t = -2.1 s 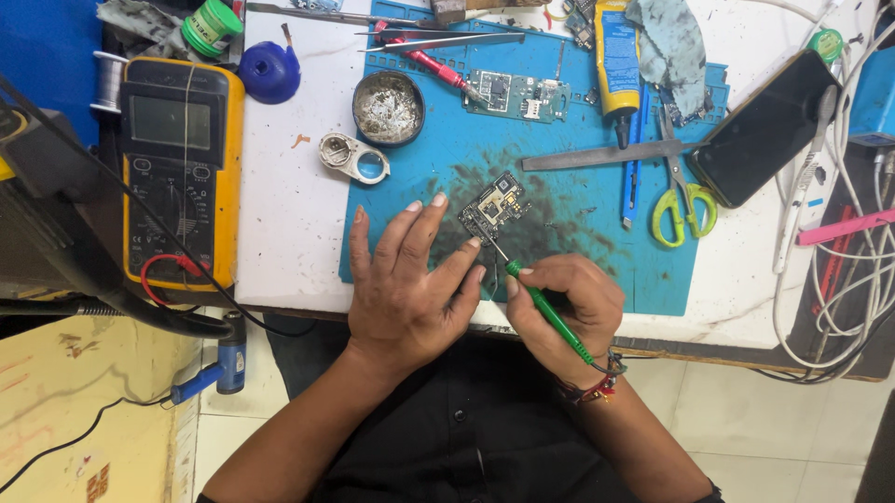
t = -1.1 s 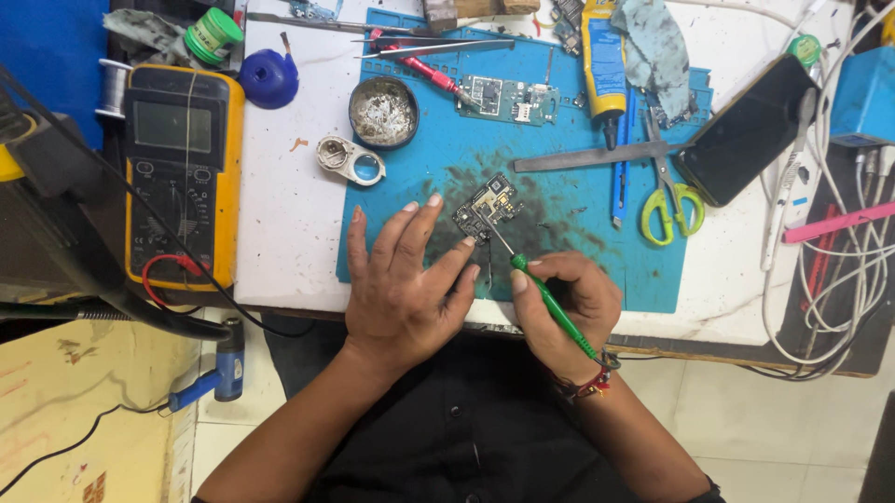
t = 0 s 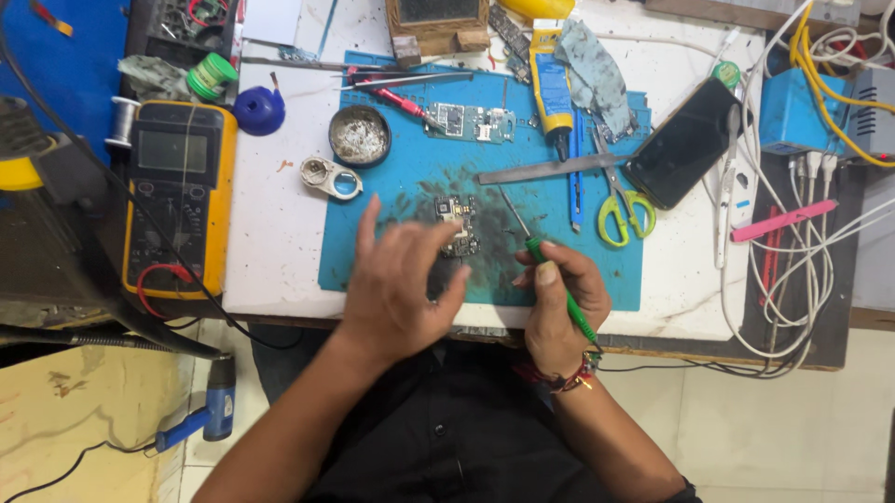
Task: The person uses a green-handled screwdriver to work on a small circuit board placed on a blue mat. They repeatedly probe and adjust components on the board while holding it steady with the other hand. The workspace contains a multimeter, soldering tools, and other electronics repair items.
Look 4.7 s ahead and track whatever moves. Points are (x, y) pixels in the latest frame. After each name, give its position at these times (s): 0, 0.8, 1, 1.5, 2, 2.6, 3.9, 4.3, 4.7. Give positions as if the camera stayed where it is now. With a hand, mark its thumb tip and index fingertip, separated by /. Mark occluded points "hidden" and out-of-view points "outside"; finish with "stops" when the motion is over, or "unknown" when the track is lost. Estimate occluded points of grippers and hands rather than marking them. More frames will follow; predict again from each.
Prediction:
green-handled screwdriver-like tool: (551, 270) (527, 288) (517, 289) (514, 289) (512, 285) stops
small black and gold circuit board: (456, 225) (441, 199) stops
left hand: (465, 271)/(458, 216) (443, 259)/(424, 225) (442, 257)/(428, 227) (444, 256)/(437, 227) stops
right hand: (546, 266)/(546, 246) (505, 274)/(514, 264) (495, 276)/(506, 270) (493, 273)/(501, 269) stops

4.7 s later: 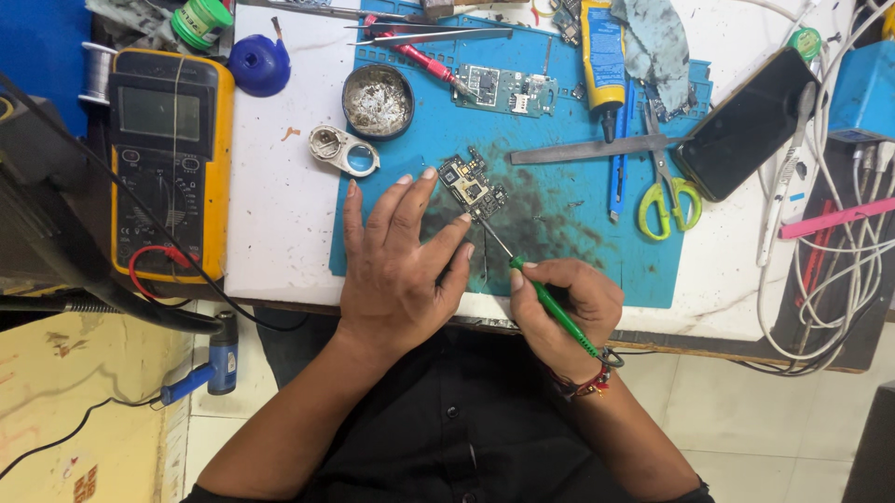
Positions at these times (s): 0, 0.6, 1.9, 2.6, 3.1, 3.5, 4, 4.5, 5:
green-handled screwdriver-like tool: (540, 291) (540, 291) (577, 288) (585, 284) (545, 285) (527, 282) stops
left hand: (467, 252)/(462, 220) (468, 251)/(463, 220) (495, 234)/(456, 163) (496, 231)/(484, 161) (458, 259)/(442, 228) (464, 262)/(452, 230) stops
right hand: (521, 271)/(530, 270) (522, 271)/(531, 268) (563, 270)/(577, 262) (577, 273)/(591, 264) (519, 266)/(533, 258) (501, 262)/(514, 258) stops

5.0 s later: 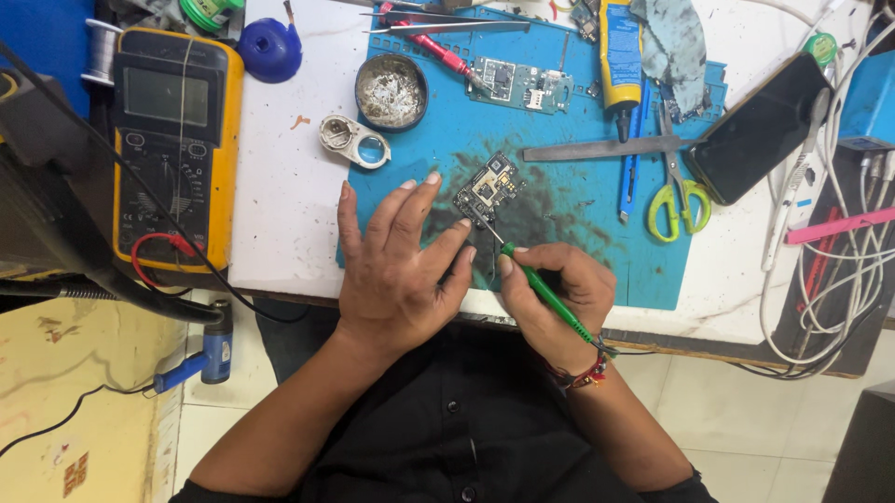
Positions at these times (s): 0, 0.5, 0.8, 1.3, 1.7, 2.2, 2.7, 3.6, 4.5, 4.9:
green-handled screwdriver-like tool: (533, 279) (533, 278) (534, 277) (535, 280) (535, 283) (578, 264) (588, 268) (554, 269) stops
small black and gold circuit board: (488, 190) (488, 189) (489, 189) (488, 190) (490, 194) (486, 199) (490, 212) stops
left hand: (470, 255)/(462, 227) (470, 255)/(462, 227) (470, 254)/(462, 228) (469, 256)/(461, 227) (469, 259)/(461, 230) (492, 249)/(461, 188) (460, 231)/(474, 174) (478, 230)/(472, 176) stops
right hand: (509, 259)/(521, 254) (509, 258)/(522, 254) (509, 258)/(521, 254) (508, 259)/(521, 255) (509, 263)/(522, 259) (570, 260)/(583, 251) (577, 255)/(592, 245) (531, 250)/(545, 246) stops

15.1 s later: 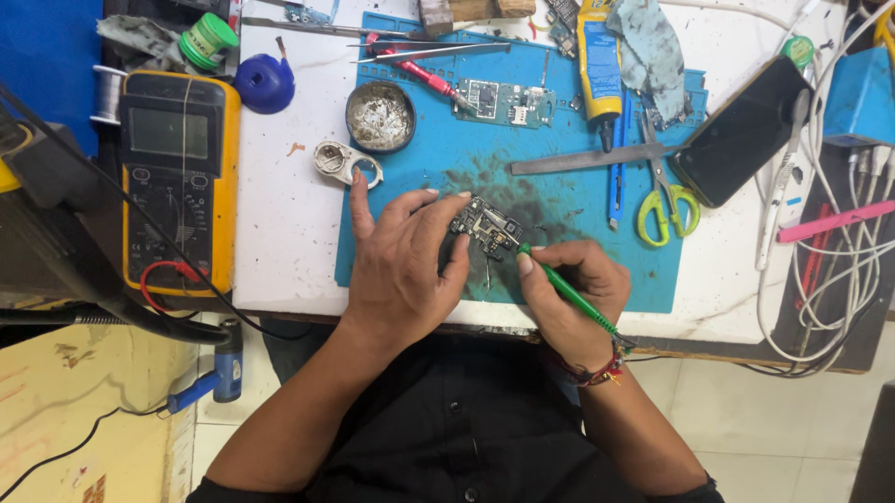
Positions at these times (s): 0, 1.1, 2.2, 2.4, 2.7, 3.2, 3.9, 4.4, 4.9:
green-handled screwdriver-like tool: (548, 274) (548, 271) (544, 271) (546, 271) (543, 274) (578, 269) (575, 264) (553, 284) (548, 285)
small black and gold circuit board: (485, 228) (487, 226) (485, 225) (484, 225) (484, 226) (490, 228) (465, 224) (463, 214) (463, 215)
left hand: (463, 239)/(464, 193) (465, 238)/(465, 193) (464, 239)/(464, 192) (464, 238)/(465, 194) (464, 240)/(463, 194) (505, 261)/(464, 195) (473, 253)/(450, 193) (464, 237)/(453, 195) (464, 238)/(453, 196)
right hand: (527, 256)/(540, 251) (526, 257)/(539, 251) (522, 257)/(532, 252) (523, 258)/(533, 251) (523, 259)/(533, 254) (576, 252)/(579, 246) (570, 252)/(577, 239) (536, 271)/(548, 264) (530, 268)/(539, 264)

